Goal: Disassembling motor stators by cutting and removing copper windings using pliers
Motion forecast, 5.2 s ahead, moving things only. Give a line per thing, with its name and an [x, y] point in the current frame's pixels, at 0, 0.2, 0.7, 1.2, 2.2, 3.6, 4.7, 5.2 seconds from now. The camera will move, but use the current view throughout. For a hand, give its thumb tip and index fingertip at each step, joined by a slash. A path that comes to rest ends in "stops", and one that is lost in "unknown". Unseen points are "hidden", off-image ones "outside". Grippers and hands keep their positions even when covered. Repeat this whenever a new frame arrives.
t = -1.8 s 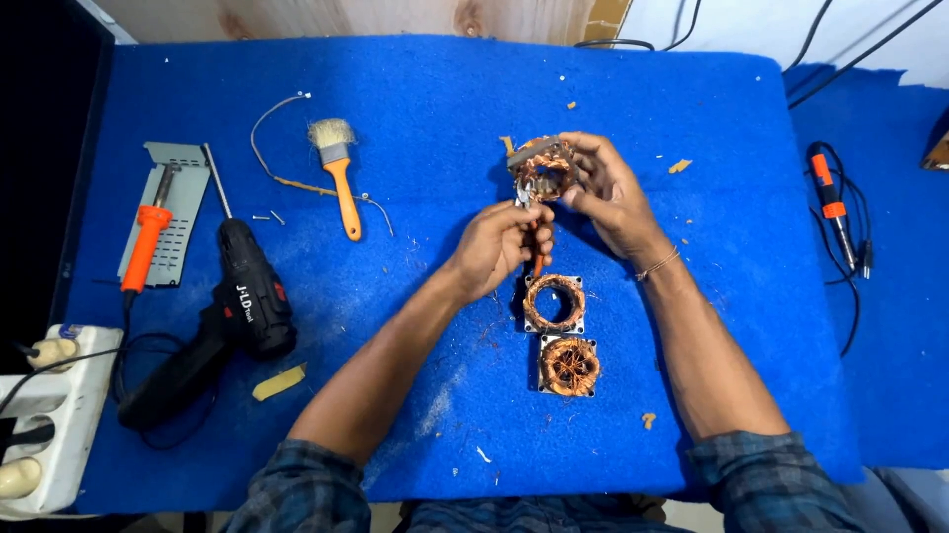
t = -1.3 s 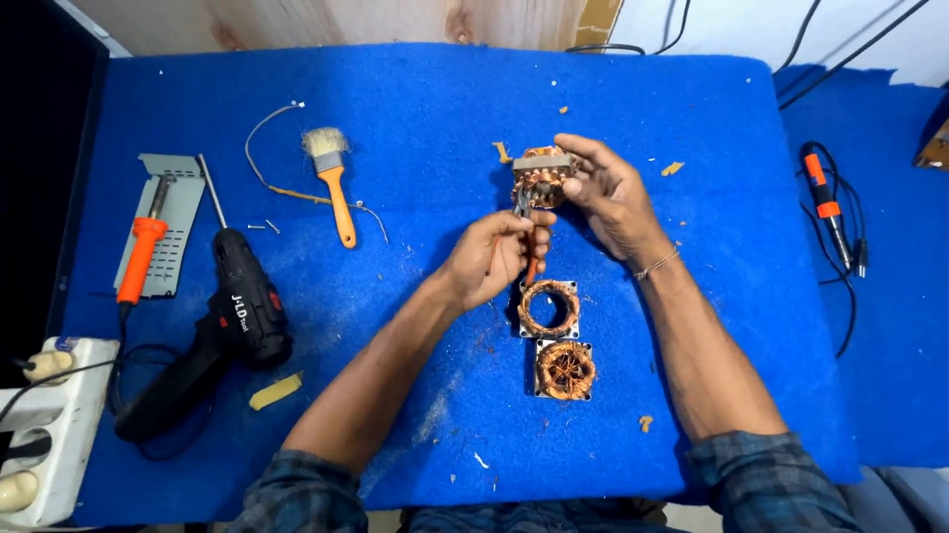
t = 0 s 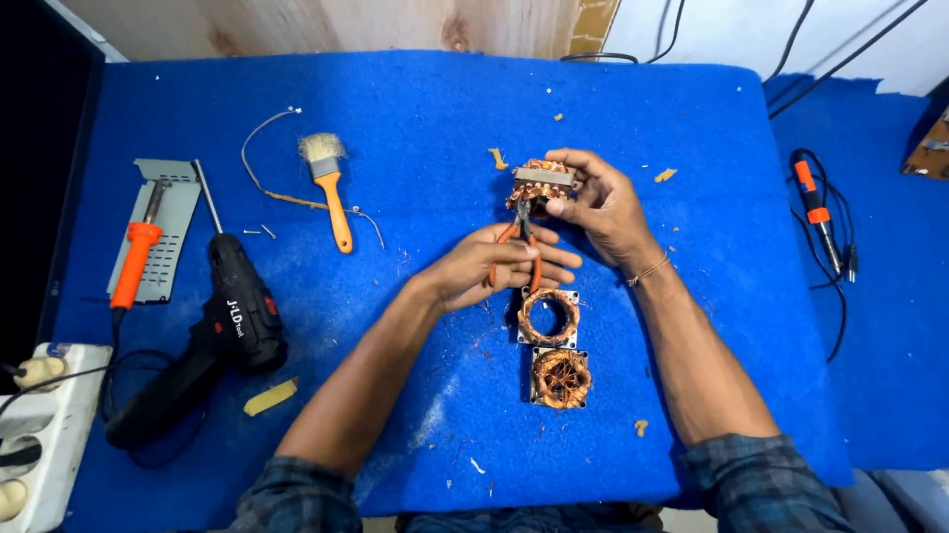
left hand: [538, 250]/[562, 240] [533, 235]/[556, 235] [517, 225]/[537, 224] [519, 227]/[541, 225] [523, 226]/[547, 224] [543, 208]/[522, 241] [548, 225]/[527, 252] [552, 248]/[537, 258]
right hand: [542, 206]/[548, 151] [543, 206]/[555, 150] [540, 205]/[558, 148] [537, 208]/[551, 152] [541, 204]/[551, 152] [538, 207]/[550, 153] [543, 206]/[563, 147] [573, 182]/[534, 149]

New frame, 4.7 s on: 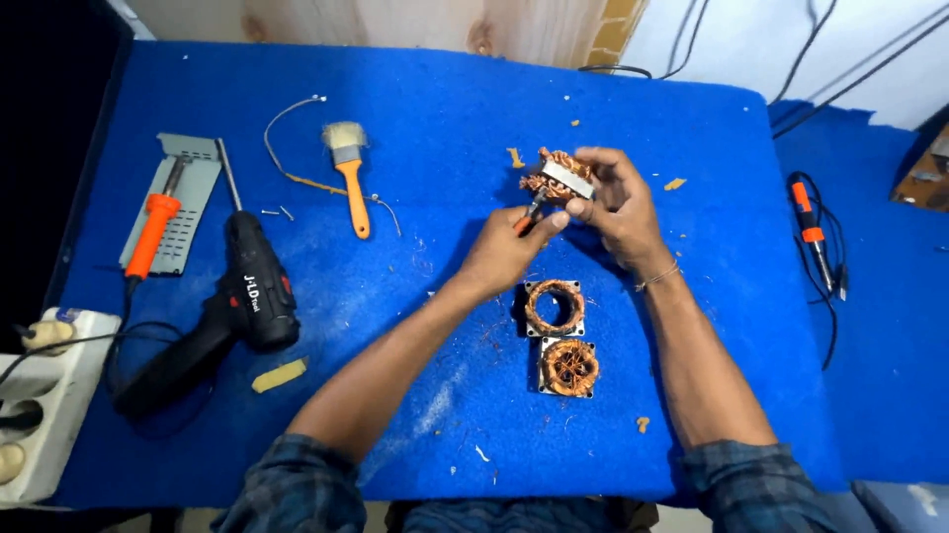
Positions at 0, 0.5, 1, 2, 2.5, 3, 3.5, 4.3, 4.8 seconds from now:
orange-handled cutting pliers: [526, 221] [536, 231] [536, 227] [535, 222] [541, 221] [541, 222] [536, 222] [540, 224] [546, 234]
left hand: [567, 220]/[544, 246] [569, 243]/[553, 253] [562, 239]/[564, 242] [556, 221]/[559, 221] [547, 226]/[547, 244] [557, 225]/[557, 242] [548, 223]/[558, 240] [571, 222]/[562, 239] [548, 201]/[562, 240]
right hand: [563, 202]/[584, 148] [596, 178]/[556, 148] [581, 173]/[559, 153] [590, 170]/[569, 151] [594, 167]/[569, 151] [583, 169]/[562, 151] [576, 174]/[558, 156] stops

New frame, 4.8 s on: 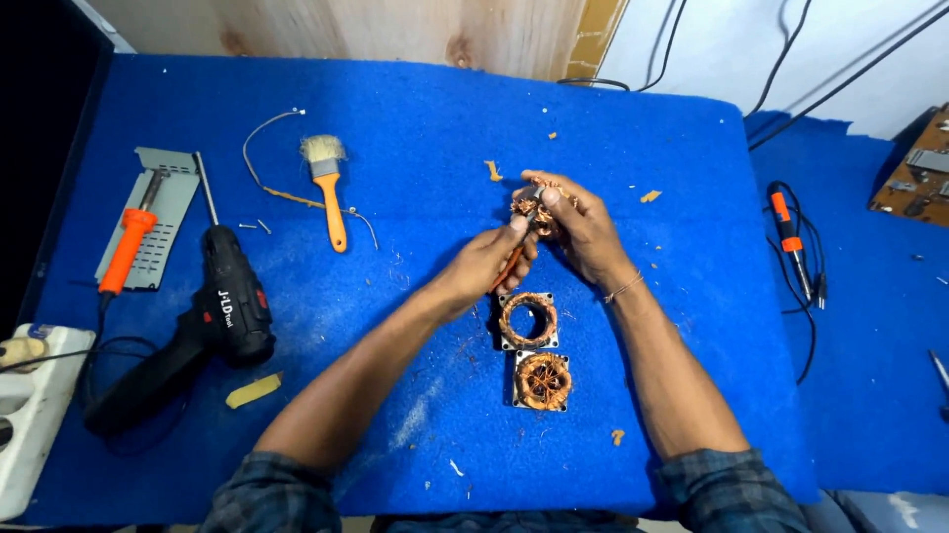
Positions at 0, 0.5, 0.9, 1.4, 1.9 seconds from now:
left hand: [518, 216]/[534, 254] [508, 205]/[526, 257] [510, 205]/[522, 266] stops
right hand: [544, 192]/[526, 171] [536, 198]/[527, 165] [534, 201]/[527, 165] [515, 215]/[520, 167] [522, 230]/[520, 182]

